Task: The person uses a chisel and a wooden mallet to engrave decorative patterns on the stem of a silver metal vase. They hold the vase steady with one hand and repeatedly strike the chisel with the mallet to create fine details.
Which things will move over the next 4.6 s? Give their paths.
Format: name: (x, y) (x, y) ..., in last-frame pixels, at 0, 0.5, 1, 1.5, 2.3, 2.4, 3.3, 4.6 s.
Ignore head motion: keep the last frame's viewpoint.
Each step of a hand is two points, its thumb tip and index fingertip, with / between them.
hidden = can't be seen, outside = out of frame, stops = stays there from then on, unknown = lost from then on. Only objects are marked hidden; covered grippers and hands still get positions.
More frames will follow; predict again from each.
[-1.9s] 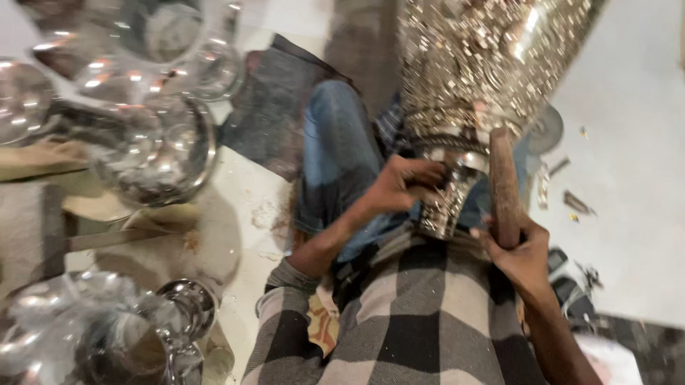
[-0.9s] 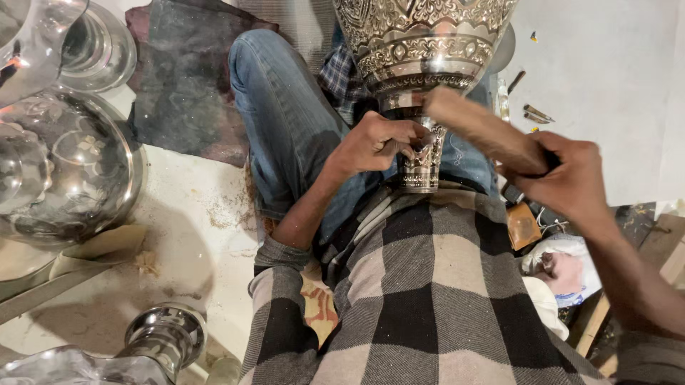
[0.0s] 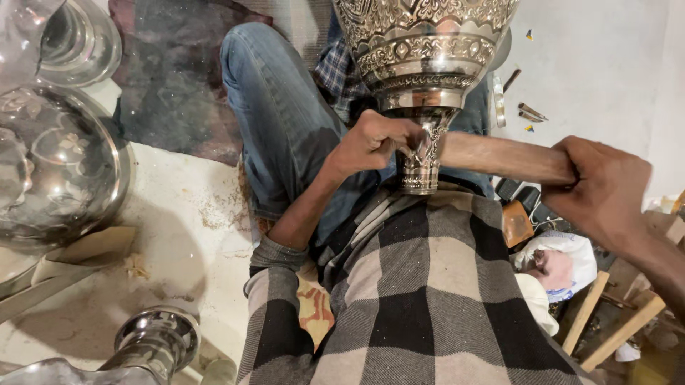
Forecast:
wooden mallet stick: (512, 159) (494, 137) (546, 164) (504, 127) (599, 83) (520, 118) (520, 132) (545, 91)
ornate engraved silver vase: (424, 48) (423, 52) (427, 51) (427, 56) (425, 61) (425, 58) (424, 60) (420, 64)
left hand: (394, 150)/(421, 140) (390, 145)/(415, 144) (396, 155)/(438, 140) (395, 141)/(432, 129) (398, 143)/(426, 135) (392, 146)/(416, 142) (403, 154)/(434, 128) (390, 151)/(416, 127)
right hand: (557, 182)/(562, 163) (524, 166)/(529, 139) (544, 169)/(553, 150) (522, 164)/(536, 145) (536, 140)/(566, 156) (550, 148)/(560, 141) (537, 161)/(545, 155) (510, 141)/(520, 139)

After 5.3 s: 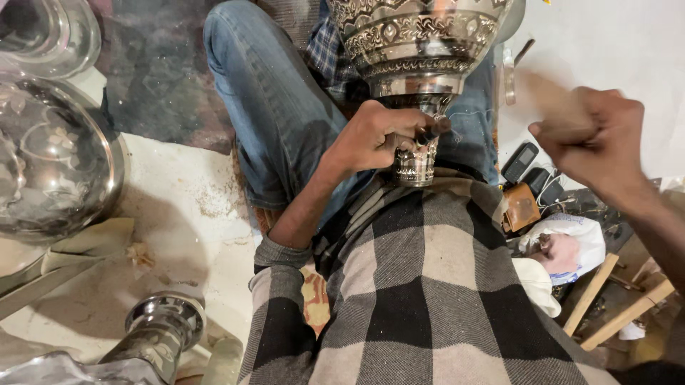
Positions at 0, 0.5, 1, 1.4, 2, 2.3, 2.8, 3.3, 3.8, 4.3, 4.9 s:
wooden mallet stick: (554, 107) (511, 79) (579, 49) (554, 53) (511, 57) (478, 94) (479, 95) (476, 93) (546, 140) (514, 131) (555, 128)
small metal chisel: (435, 129) (424, 115) (424, 115) (425, 118) (427, 118) (423, 126) (422, 124) (439, 132) (452, 146) (455, 139) (451, 137)
left hand: (388, 145)/(432, 123) (391, 137)/(417, 108) (394, 139)/(418, 108) (389, 143)/(418, 110) (391, 145)/(419, 114) (391, 148)/(418, 116) (391, 144)/(418, 117) (421, 155)/(433, 121) (407, 156)/(442, 137) (406, 148)/(443, 132) (405, 142)/(441, 130)
right hand: (556, 140)/(562, 123) (517, 127)/(526, 113) (520, 108)/(535, 108) (521, 127)/(535, 116) (519, 136)/(519, 119) (518, 131)/(524, 111) (522, 127)/(537, 111) (478, 155)/(494, 142) (525, 163)/(533, 152) (504, 169)/(519, 163) (519, 147)/(530, 145)

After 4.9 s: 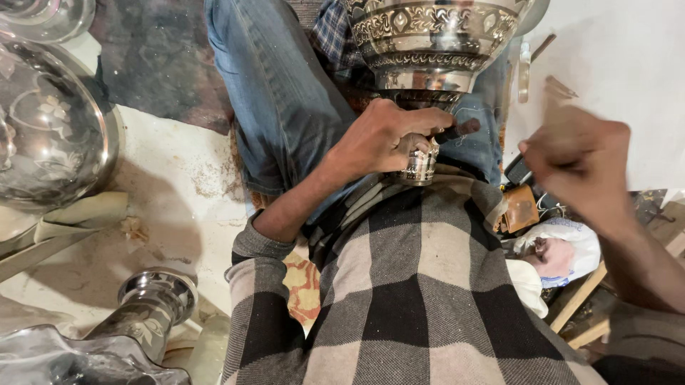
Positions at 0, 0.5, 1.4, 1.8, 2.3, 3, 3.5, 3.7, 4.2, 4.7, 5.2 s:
wooden mallet stick: (565, 130) (516, 125) (555, 145) (497, 141) (560, 91) (468, 78) (509, 49) (481, 54) (464, 77) (464, 86) (467, 91)
small metal chisel: (457, 132) (454, 136) (456, 142) (367, 145) (269, 148) (426, 121) (432, 117) (435, 118) (434, 124) (434, 129) (436, 132)
ornate engraved silver vase: (432, 37) (433, 42) (435, 46) (436, 45) (448, 34) (452, 49) (454, 46) (455, 47) (454, 41) stops
left hand: (409, 133)/(447, 123) (407, 145)/(445, 127) (410, 139)/(451, 128) (411, 153)/(425, 143) (282, 150)/(260, 133) (399, 133)/(425, 111) (405, 137)/(424, 106) (406, 139)/(429, 109) (407, 137)/(433, 116) (410, 136)/(432, 118) (405, 137)/(432, 121)
right hand: (526, 148)/(537, 147) (519, 164)/(531, 156) (519, 159)/(531, 155) (534, 186)/(551, 163) (471, 162)/(487, 137) (524, 145)/(519, 105) (548, 124)/(543, 91) (564, 124)/(562, 92) (563, 118)/(550, 79) (569, 127)/(563, 94) (556, 127)/(556, 95)

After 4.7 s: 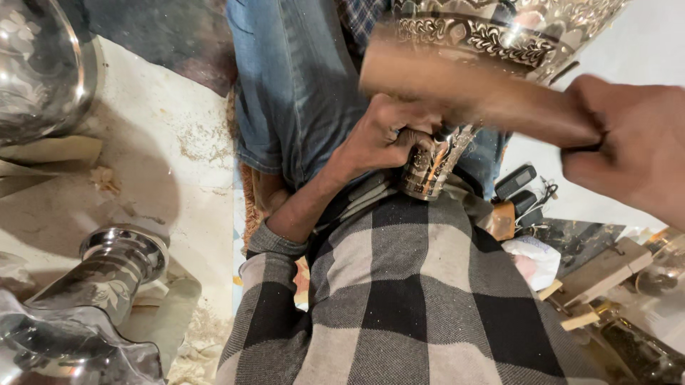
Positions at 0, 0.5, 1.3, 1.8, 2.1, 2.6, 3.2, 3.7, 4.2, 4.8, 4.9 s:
wooden mallet stick: (484, 94) (485, 100) (497, 116) (514, 89) (491, 102) (552, 70) (450, 68) (464, 93) (429, 55) (443, 29) (444, 108)
small metal chisel: (443, 133) (444, 135) (454, 132) (460, 130) (455, 136) (404, 102) (421, 134) (430, 135) (428, 136) (430, 138) (434, 143)
ornate engraved silver vase: (484, 43) (485, 41) (488, 43) (489, 44) (488, 39) (485, 44) (500, 35) (502, 38) (504, 30) (507, 33) (508, 37)
left hand: (417, 134)/(445, 122) (411, 133)/(443, 123) (412, 139)/(446, 127) (425, 148)/(455, 122) (418, 143)/(454, 119) (419, 135)/(415, 102) (419, 141)/(428, 123) (423, 148)/(434, 126) (427, 140)/(435, 119) (429, 144)/(437, 122) (432, 144)/(440, 129)
right hand: (574, 160)/(577, 126) (562, 158)/(571, 126) (588, 172)/(591, 142) (580, 167)/(586, 132) (574, 171)/(583, 137) (529, 165)/(540, 139) (570, 126)/(558, 84) (591, 134)/(575, 84) (563, 121)/(548, 74) (546, 115)/(546, 75) (582, 135)/(557, 89)

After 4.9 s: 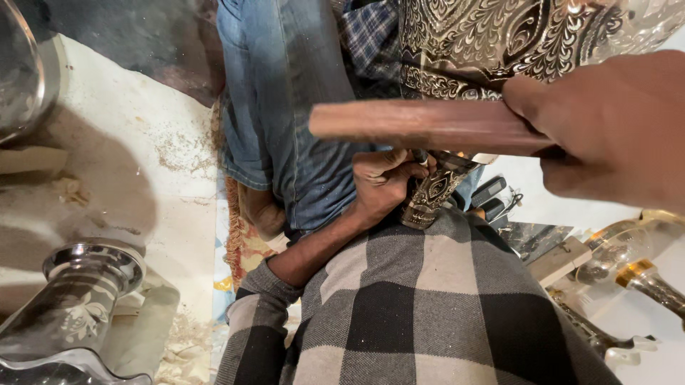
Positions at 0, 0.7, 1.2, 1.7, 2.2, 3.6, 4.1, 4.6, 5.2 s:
wooden mallet stick: (433, 126) (399, 105) (397, 114) (398, 102) (399, 71) (470, 116) (517, 99) (470, 106) (479, 114)
small metal chisel: (420, 156) (413, 153) (411, 155) (411, 153) (399, 127) (432, 141) (444, 137) stops
ornate engraved silver vase: (492, 53) (488, 50) (486, 55) (486, 51) (491, 48) (465, 64) (461, 65) (470, 63) (469, 60)
left hand: (418, 155)/(427, 144) (413, 159)/(421, 143) (405, 156)/(418, 146) (403, 159)/(419, 145) (408, 155)/(408, 134) (398, 142)/(439, 122) (399, 143)/(444, 119) (401, 147)/(452, 122) (403, 151)/(451, 124)
right hand: (558, 165)/(539, 120) (525, 162)/(525, 125) (519, 173)/(522, 135) (515, 159)/(523, 114) (506, 169)/(491, 130) (547, 200)/(547, 165) (529, 181)/(557, 154) (542, 198)/(557, 166) (551, 198)/(562, 170)

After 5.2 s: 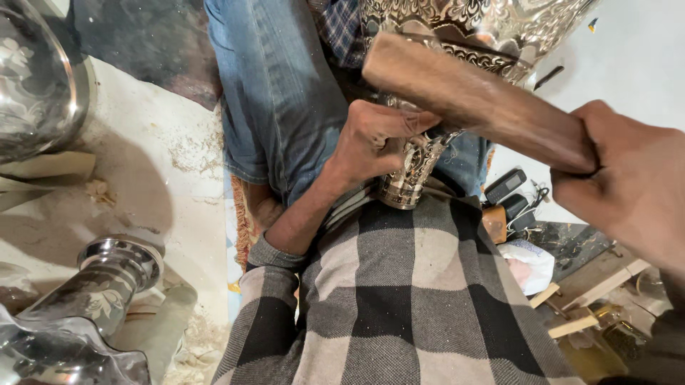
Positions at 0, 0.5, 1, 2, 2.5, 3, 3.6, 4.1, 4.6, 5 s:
wooden mallet stick: (482, 104) (540, 95) (533, 98) (565, 90) (429, 88) (424, 75) (421, 101) (423, 74) (432, 106) (433, 110)
small metal chisel: (439, 130) (449, 129) (470, 139) (407, 106) (413, 136) (414, 133) (418, 139) (424, 132) (423, 142) (423, 142)
ornate engraved silver vase: (455, 45) (448, 46) (449, 44) (452, 46) (467, 27) (468, 22) (470, 26) (472, 29) stops
left hand: (401, 144)/(441, 110) (398, 149)/(428, 127) (415, 138)/(462, 124) (395, 135)/(410, 99) (395, 137)/(413, 115) (399, 139)/(420, 129) (403, 141)/(420, 128) (400, 143)/(423, 123) stops
right hand: (571, 186)/(579, 154) (542, 183)/(564, 149) (525, 173)/(551, 162) (479, 190)/(492, 150) (512, 176)/(496, 117) (547, 168)/(535, 113) (552, 166)/(552, 134) (533, 164)/(539, 113) (548, 170)/(554, 140) (549, 170)/(551, 137)

